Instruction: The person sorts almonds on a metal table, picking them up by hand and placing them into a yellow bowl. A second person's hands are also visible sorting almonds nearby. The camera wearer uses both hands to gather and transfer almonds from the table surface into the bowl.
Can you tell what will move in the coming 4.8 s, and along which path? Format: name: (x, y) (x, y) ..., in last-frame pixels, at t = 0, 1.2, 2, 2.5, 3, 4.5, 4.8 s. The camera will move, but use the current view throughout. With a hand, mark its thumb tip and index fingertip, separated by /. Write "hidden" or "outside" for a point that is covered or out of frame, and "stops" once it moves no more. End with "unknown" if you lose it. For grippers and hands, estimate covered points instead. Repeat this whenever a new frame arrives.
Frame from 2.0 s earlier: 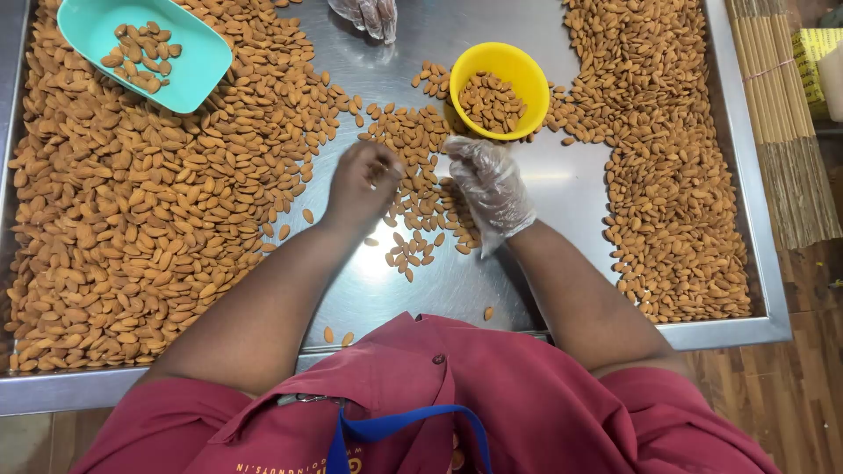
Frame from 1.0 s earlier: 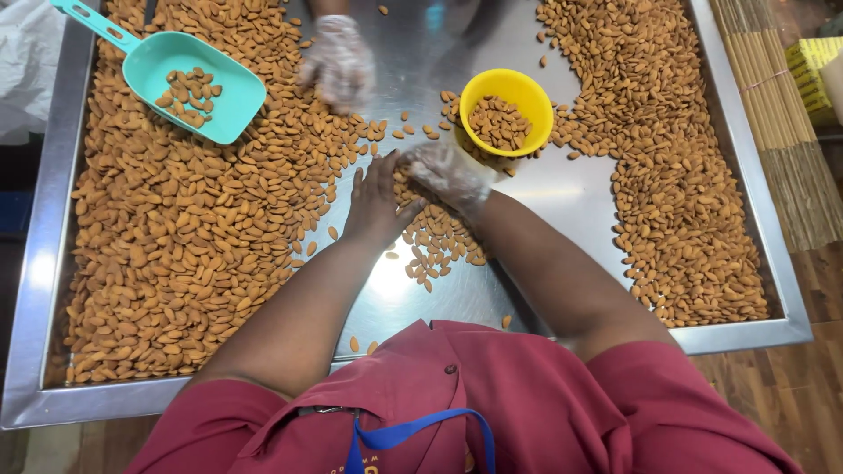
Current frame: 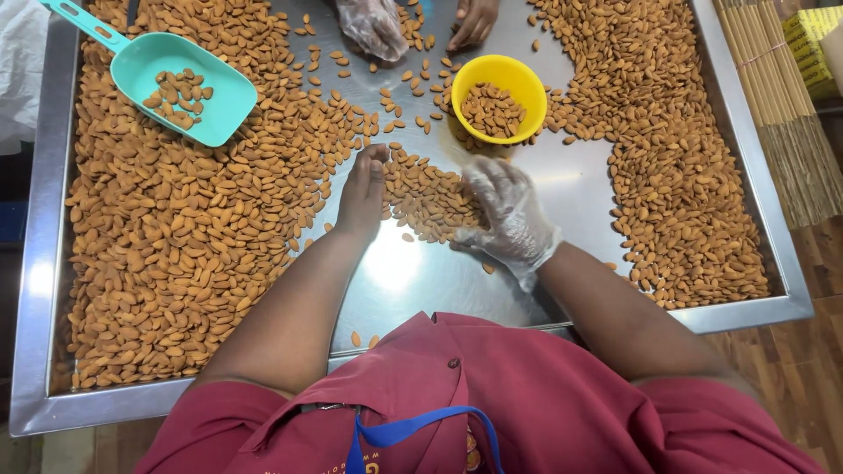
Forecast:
small heap of almonds: (428, 198) (448, 182) (434, 203) (432, 198) (428, 195) (424, 177) (427, 187)
left hand: (372, 157)/(385, 148) (423, 182)/(437, 145) (358, 152)/(366, 145) (364, 155)/(374, 150) (364, 155)/(374, 149) (374, 156)/(378, 143) (424, 209)/(406, 160)
right hand: (449, 249)/(455, 172) (480, 149)/(446, 143) (511, 166)/(501, 173) (444, 277)/(425, 272) (378, 300)/(349, 296) (461, 151)/(447, 143) (426, 162)/(423, 132)

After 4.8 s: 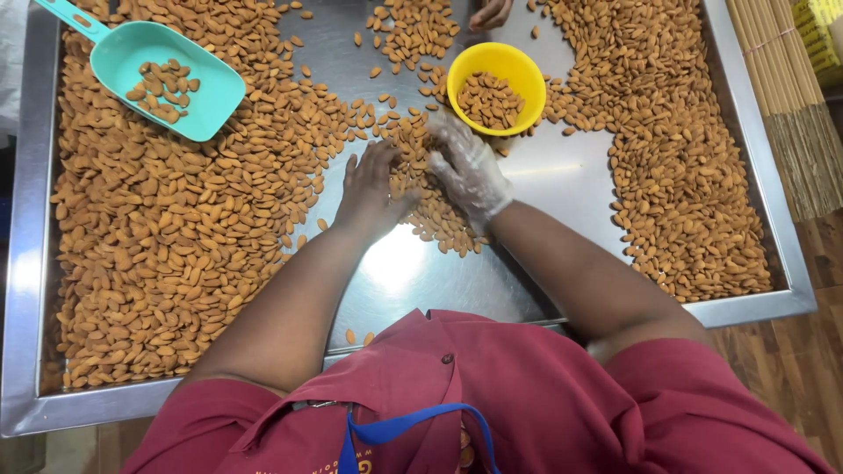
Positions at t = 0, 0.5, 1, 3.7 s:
small heap of almonds: (424, 182) (435, 198) (457, 213) (533, 183)
left hand: (421, 204)/(403, 154) (438, 232)/(401, 142) (442, 255)/(439, 165) (421, 167)/(432, 156)
right hand: (423, 156)/(420, 125) (413, 155)/(404, 145) (483, 288)/(477, 190) (435, 236)/(422, 213)

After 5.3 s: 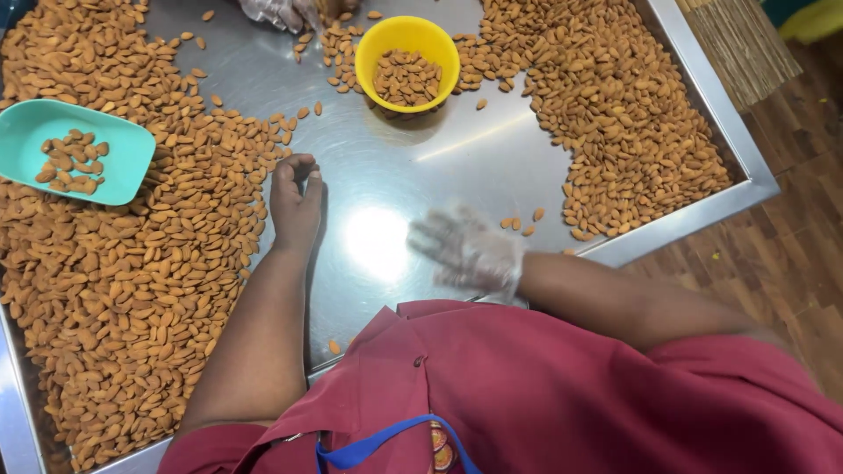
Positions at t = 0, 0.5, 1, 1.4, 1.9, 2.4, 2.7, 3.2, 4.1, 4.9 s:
single almond: hidden hidden hidden hidden hidden hidden hidden hidden (397, 185) (377, 186)
left hand: (315, 174)/(310, 162) (326, 181)/(325, 169) (333, 181)/(332, 169) (335, 182)/(333, 170) (339, 182)/(337, 170) (360, 192)/(361, 179) (356, 190)/(358, 176) (358, 192)/(361, 179) (394, 208)/(393, 189) (369, 197)/(375, 185)
right hand: (440, 244)/(417, 221) (477, 274)/(451, 228) (491, 210)/(483, 169) (554, 128)/(564, 95) (550, 107)/(561, 89) (475, 119)/(476, 117) (447, 164)/(438, 156) (422, 165)/(417, 155) (405, 187)/(403, 183) (387, 192)/(387, 190)

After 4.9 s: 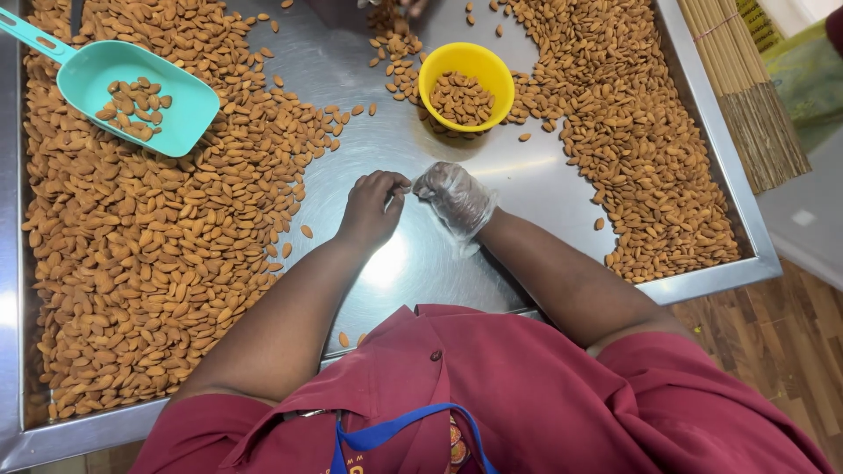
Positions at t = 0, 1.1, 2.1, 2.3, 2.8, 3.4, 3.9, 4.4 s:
left hand: (400, 196)/(407, 186) (416, 204)/(413, 192) (429, 210)/(408, 184) (429, 212)/(417, 193) (414, 196)/(416, 188) (413, 210)/(414, 205) (418, 202)/(420, 197) (403, 199)/(404, 198)
right hand: (415, 195)/(415, 193) (426, 175)/(423, 176) (418, 188)/(411, 195) (413, 191)/(413, 199) (408, 189)/(413, 190) (405, 211)/(418, 206) (425, 181)/(419, 194) (384, 258)/(388, 235)

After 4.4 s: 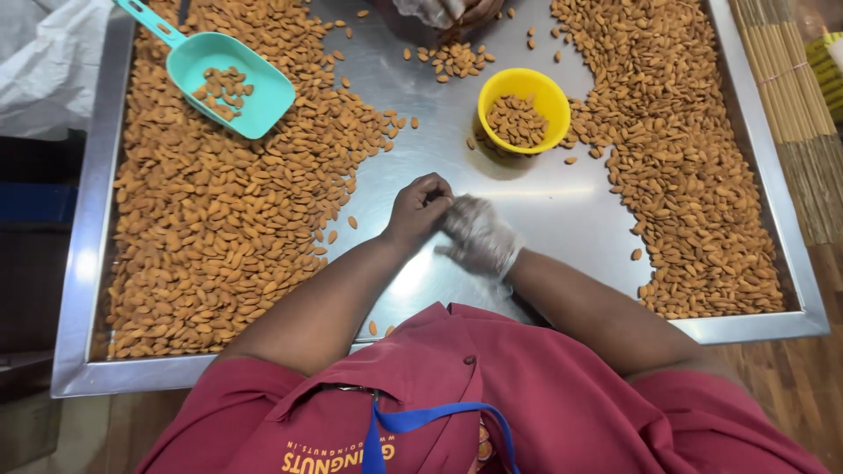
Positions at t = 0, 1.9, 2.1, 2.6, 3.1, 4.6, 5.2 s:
teal plastic scoop: (228, 83) (228, 83) (228, 83) (259, 93) (212, 96) (154, 122) (154, 122)
handful of almonds: hidden (478, 202) (478, 202) (478, 202) (478, 202) (425, 174) (468, 170)
left hand: (451, 200)/(452, 199) (414, 157)/(415, 146) (411, 158)/(407, 147) (296, 147)/(284, 111) (204, 124)/(211, 128) (410, 171)/(421, 153) (361, 143)/(380, 131)
right hand: (426, 256)/(432, 234) (541, 180)/(546, 167) (538, 189)/(534, 169) (527, 183)/(524, 171) (528, 181)/(523, 169) (392, 187)/(411, 160) (524, 134)/(493, 134)

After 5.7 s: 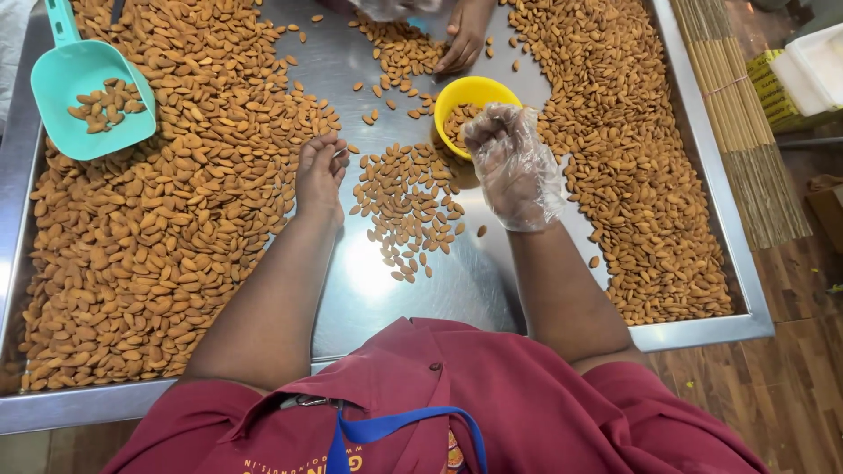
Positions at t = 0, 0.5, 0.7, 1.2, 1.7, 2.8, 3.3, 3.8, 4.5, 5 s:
handful of almonds: (407, 201) (407, 201) (409, 195) (401, 203) (410, 181) (408, 200) (408, 200) (408, 202) (416, 227) (406, 187)
left hand: (330, 147)/(333, 138) (348, 154)/(349, 146) (361, 165)/(363, 152) (386, 245)/(387, 178) (405, 215)/(408, 162) (339, 250)/(341, 245) (363, 215)/(361, 202) (364, 214)/(362, 190) (361, 254)/(370, 193) (408, 206)/(408, 168)
right hand: (522, 108)/(493, 107) (431, 284)/(426, 293) (415, 266)/(396, 266) (409, 256)/(420, 179) (405, 205)/(398, 150) (452, 268)/(450, 253) (462, 209)/(461, 210) (428, 163)/(446, 169) (462, 267)/(459, 186) (409, 224)/(401, 171)

